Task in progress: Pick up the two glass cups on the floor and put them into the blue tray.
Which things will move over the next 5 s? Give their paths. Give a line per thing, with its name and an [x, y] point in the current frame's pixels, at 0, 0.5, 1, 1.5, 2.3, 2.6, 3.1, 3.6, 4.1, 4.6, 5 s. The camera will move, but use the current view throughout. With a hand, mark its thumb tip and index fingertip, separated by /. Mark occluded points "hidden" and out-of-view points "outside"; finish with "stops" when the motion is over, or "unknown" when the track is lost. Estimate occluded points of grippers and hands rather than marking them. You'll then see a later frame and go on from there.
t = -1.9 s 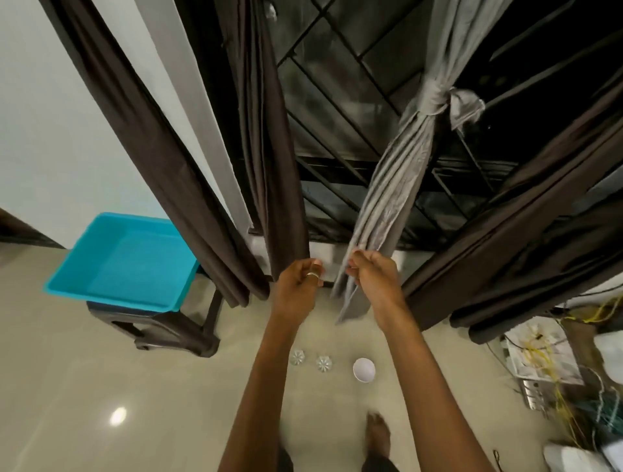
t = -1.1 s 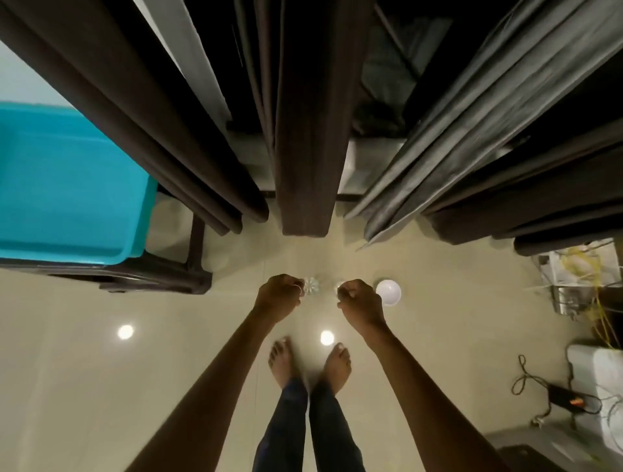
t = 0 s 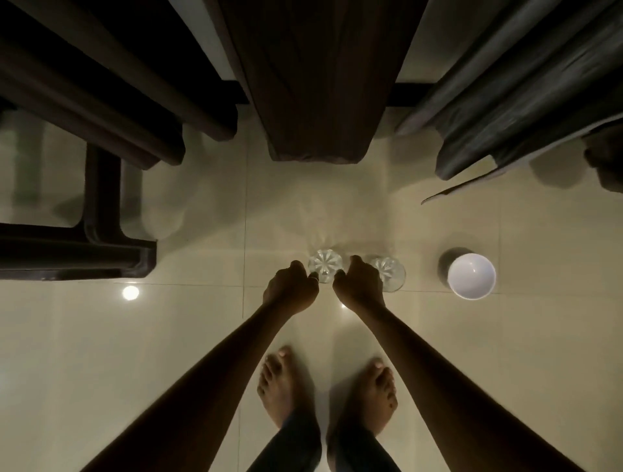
clear glass cup: [326, 265] [327, 264] [331, 286] hidden hidden hidden hidden hidden hidden outside outside
left hand: [314, 271]/[301, 270] [311, 273]/[309, 260] [306, 294]/[303, 273] unknown
right hand: [342, 274]/[349, 268] [341, 272]/[341, 256] [360, 296]/[355, 257] unknown

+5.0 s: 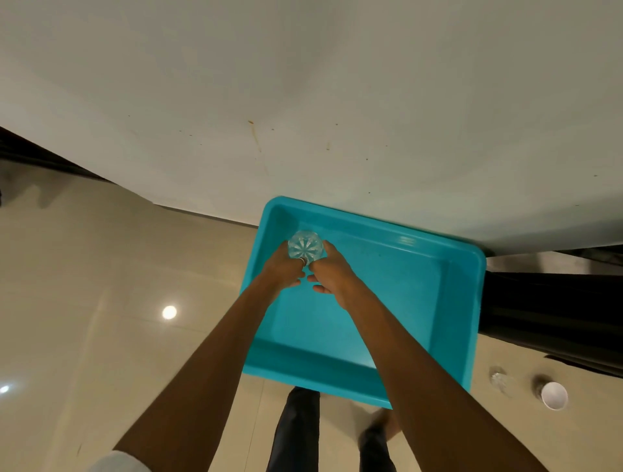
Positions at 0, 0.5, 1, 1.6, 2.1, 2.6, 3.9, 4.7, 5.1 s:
clear glass cup: [501, 381] [501, 381] [501, 381] [501, 381] [501, 381] [501, 381] [501, 381] [501, 381] [516, 397]
left hand: [306, 254]/[302, 245] [308, 263]/[290, 262] [372, 317]/[376, 335] outside outside outside outside [515, 392]/[499, 387] [520, 402]/[512, 392]
right hand: [312, 261]/[312, 244] [329, 271]/[340, 250] [389, 319]/[383, 316] outside outside outside outside [523, 394]/[519, 391] [537, 411]/[523, 400]

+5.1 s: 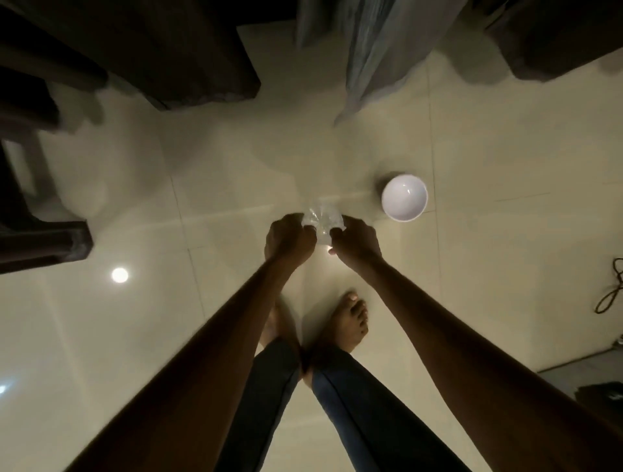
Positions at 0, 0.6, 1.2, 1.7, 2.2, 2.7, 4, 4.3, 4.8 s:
clear glass cup: [322, 222] [250, 374] hidden hidden hidden hidden hidden hidden hidden

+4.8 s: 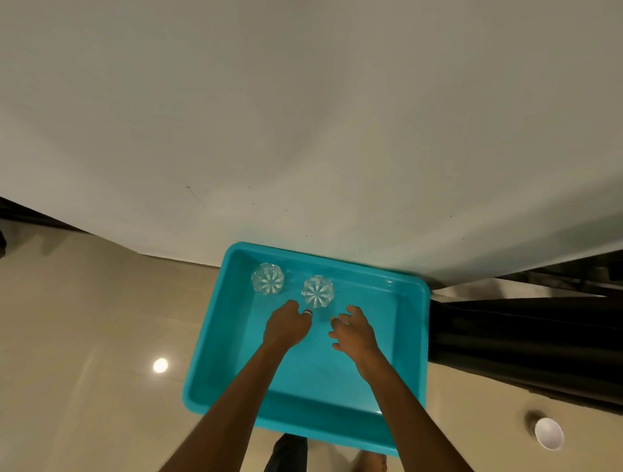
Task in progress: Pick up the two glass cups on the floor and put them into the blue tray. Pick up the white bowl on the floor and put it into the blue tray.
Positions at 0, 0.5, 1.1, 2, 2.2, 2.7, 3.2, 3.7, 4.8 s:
white bowl: [549, 433] [549, 433] [549, 433] [549, 433] [549, 433] [549, 433] [549, 433] [549, 433] [571, 446]
left hand: [307, 310]/[296, 311] [340, 365]/[339, 367] outside outside outside outside outside outside [564, 439]/[551, 434]
right hand: [334, 321]/[346, 307] [371, 373]/[373, 366] outside outside outside outside outside outside [590, 446]/[587, 451]

